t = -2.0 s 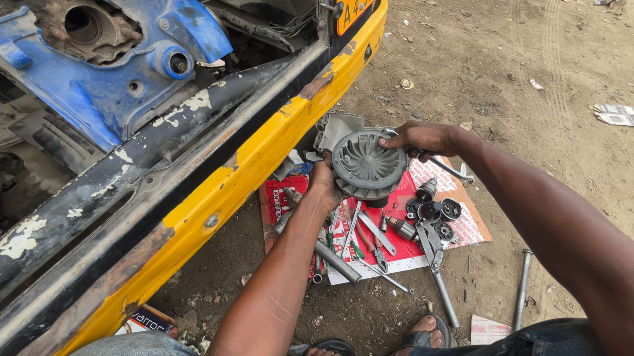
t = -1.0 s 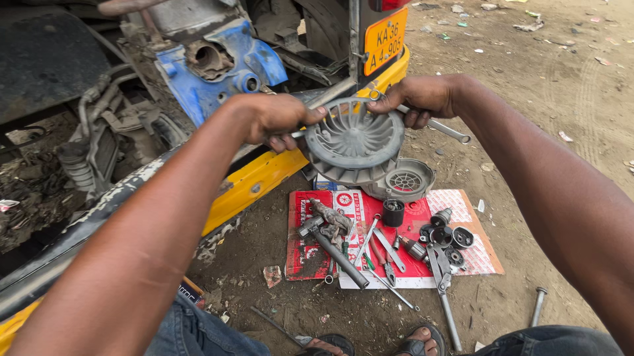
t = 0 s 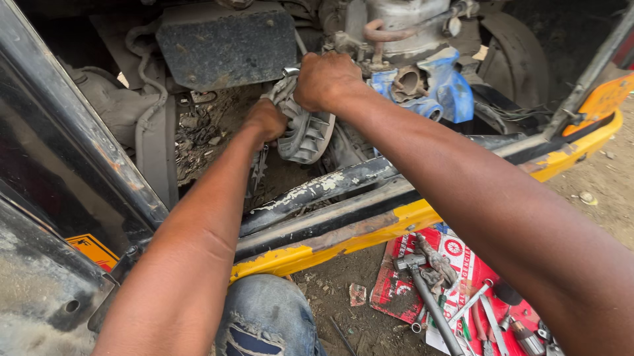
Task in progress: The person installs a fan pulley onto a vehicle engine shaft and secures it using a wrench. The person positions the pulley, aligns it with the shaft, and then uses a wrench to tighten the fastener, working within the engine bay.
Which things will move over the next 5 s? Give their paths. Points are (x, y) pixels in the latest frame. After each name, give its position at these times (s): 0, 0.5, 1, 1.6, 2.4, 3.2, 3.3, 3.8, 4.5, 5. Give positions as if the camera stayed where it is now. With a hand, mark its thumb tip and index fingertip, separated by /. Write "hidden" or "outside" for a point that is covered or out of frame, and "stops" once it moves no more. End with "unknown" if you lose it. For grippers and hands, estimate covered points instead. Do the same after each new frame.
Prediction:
grey finned fan pulley: (302, 127) (305, 161) (314, 161) (316, 158) (317, 157) (318, 164) stops
silver ring spanner: (291, 70) (369, 119) (368, 115) (329, 126) (292, 113) (286, 116) stops
left hand: (279, 121)/(278, 118) (295, 157)/(288, 153) (301, 165)/(296, 154) (298, 162)/(294, 146) (292, 143)/(298, 145) (293, 160)/(291, 156) (292, 159)/(289, 155) (289, 164)/(283, 158) (291, 165)/(287, 159) (284, 171)/(282, 163)
right hand: (308, 92)/(317, 76) (301, 131)/(306, 120) (295, 145)/(309, 122) (293, 93)/(298, 93) (301, 135)/(315, 121) (302, 152)/(313, 132) (306, 157)/(305, 129) (304, 156)/(302, 135) stops

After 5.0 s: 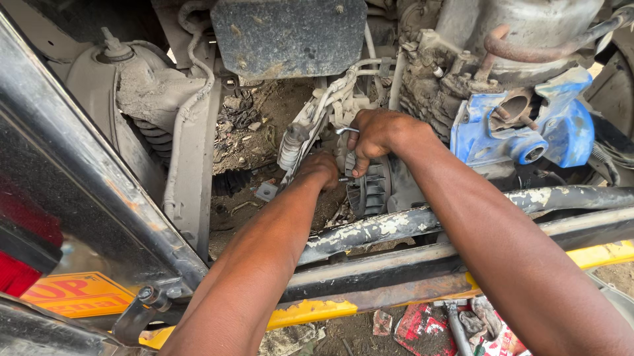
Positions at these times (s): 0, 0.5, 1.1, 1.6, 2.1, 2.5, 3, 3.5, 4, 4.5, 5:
slim metal socket wrench: (343, 180) (346, 181) (330, 168) (311, 151) (289, 55) (270, 46) (300, 120) (325, 184) (346, 183) (345, 185) (345, 189)
small finned oil cooler with hoses: (296, 141) (296, 141) (296, 141) (311, 137) (297, 100) (295, 93) (303, 99) (287, 99) stops
left hand: (328, 183)/(326, 172) (325, 184)/(325, 173) (327, 188)/(325, 185) (305, 160)/(290, 122) (267, 72)/(266, 47) (250, 64)/(249, 50) (274, 97)/(261, 57) (323, 191)/(318, 175) (338, 193)/(340, 165) (332, 187)/(335, 166) (331, 188)/(332, 170)
right hand: (360, 179)/(358, 150) (359, 180)/(357, 150) (359, 179)/(357, 151) (358, 182)/(364, 142) (358, 179)/(365, 139) (358, 179)/(366, 140) (356, 179)/(363, 141) (357, 178)/(361, 142) (359, 176)/(361, 134) (379, 190)/(358, 143) (376, 173)/(369, 144)

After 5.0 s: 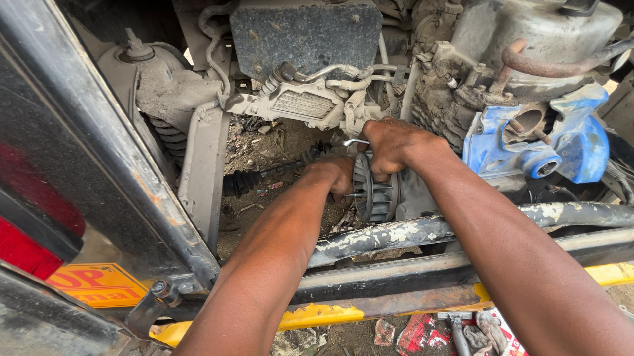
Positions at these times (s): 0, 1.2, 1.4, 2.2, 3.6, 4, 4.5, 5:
silver ring spanner: (355, 141) (356, 140) (358, 139) (361, 142) (364, 120) stops
slim metal socket wrench: (354, 195) (358, 194) (358, 194) (358, 194) (345, 195) (351, 169) (358, 171) (352, 168)
left hand: (339, 194)/(341, 176) (342, 199)/(347, 171) (340, 209)/(344, 177) (346, 209)/(352, 172) (334, 199)/(330, 185) (342, 168)/(338, 175) (349, 168)/(360, 166) (342, 167)/(355, 163)
right hand: (387, 180)/(380, 151) (386, 190)/(371, 150) (388, 191)/(368, 151) (387, 184)/(374, 150) (364, 160)/(376, 144) (361, 161)/(386, 127) (363, 158)/(386, 139) (363, 160)/(388, 125)

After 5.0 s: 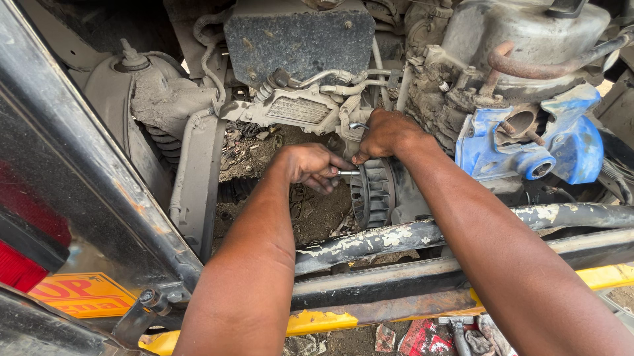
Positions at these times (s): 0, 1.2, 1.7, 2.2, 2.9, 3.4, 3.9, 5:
left hand: (337, 172)/(350, 168) (341, 182)/(339, 153) (342, 178)/(341, 164) (343, 182)/(342, 170) (337, 176)/(340, 167) (345, 182)/(346, 165) (336, 177)/(341, 167) (336, 175)/(342, 161)
right hand: (357, 164)/(381, 129) (357, 165)/(380, 145) (362, 163)/(380, 145) (360, 164)/(381, 148) (362, 165)/(380, 143) (361, 164)/(380, 141) (362, 164)/(381, 144) (364, 165)/(381, 147)

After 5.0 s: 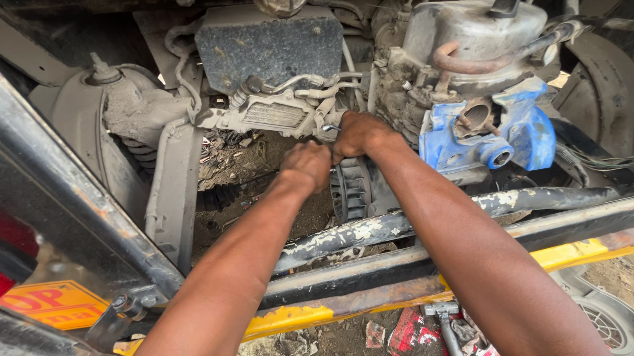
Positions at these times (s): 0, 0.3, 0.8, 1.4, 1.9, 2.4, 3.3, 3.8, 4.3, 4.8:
slim metal socket wrench: (332, 170) (332, 170) (331, 171) (330, 172) (330, 194) (330, 217) (334, 207) (326, 207) (324, 202) (321, 207)
left hand: (312, 176)/(318, 162) (316, 173)/(317, 166) (313, 177)/(319, 153) (315, 184)/(314, 162) (320, 167)/(320, 162) (320, 221)/(314, 226) (333, 210)/(341, 212) (336, 212)/(344, 211) (339, 205)/(343, 204) (341, 209)/(345, 212)

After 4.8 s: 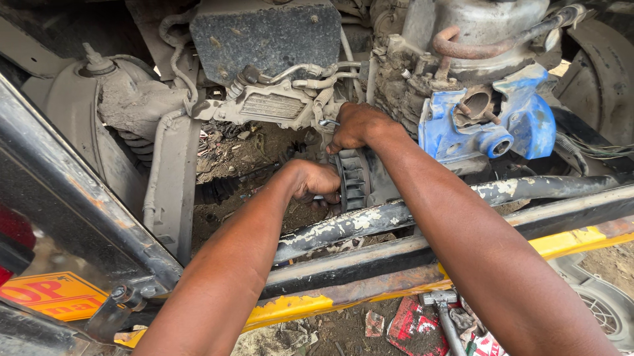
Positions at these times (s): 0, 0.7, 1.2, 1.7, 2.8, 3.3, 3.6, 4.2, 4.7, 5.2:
slim metal socket wrench: (320, 198) (335, 197) stops
left hand: (340, 200)/(344, 203) (326, 214)/(326, 177) (319, 205)/(317, 187) (322, 203)/(320, 192) (336, 210)/(320, 193) (319, 202)/(317, 198) (335, 207)/(321, 198) (330, 204)/(326, 190) (329, 203)/(324, 198) (328, 202)/(327, 193)

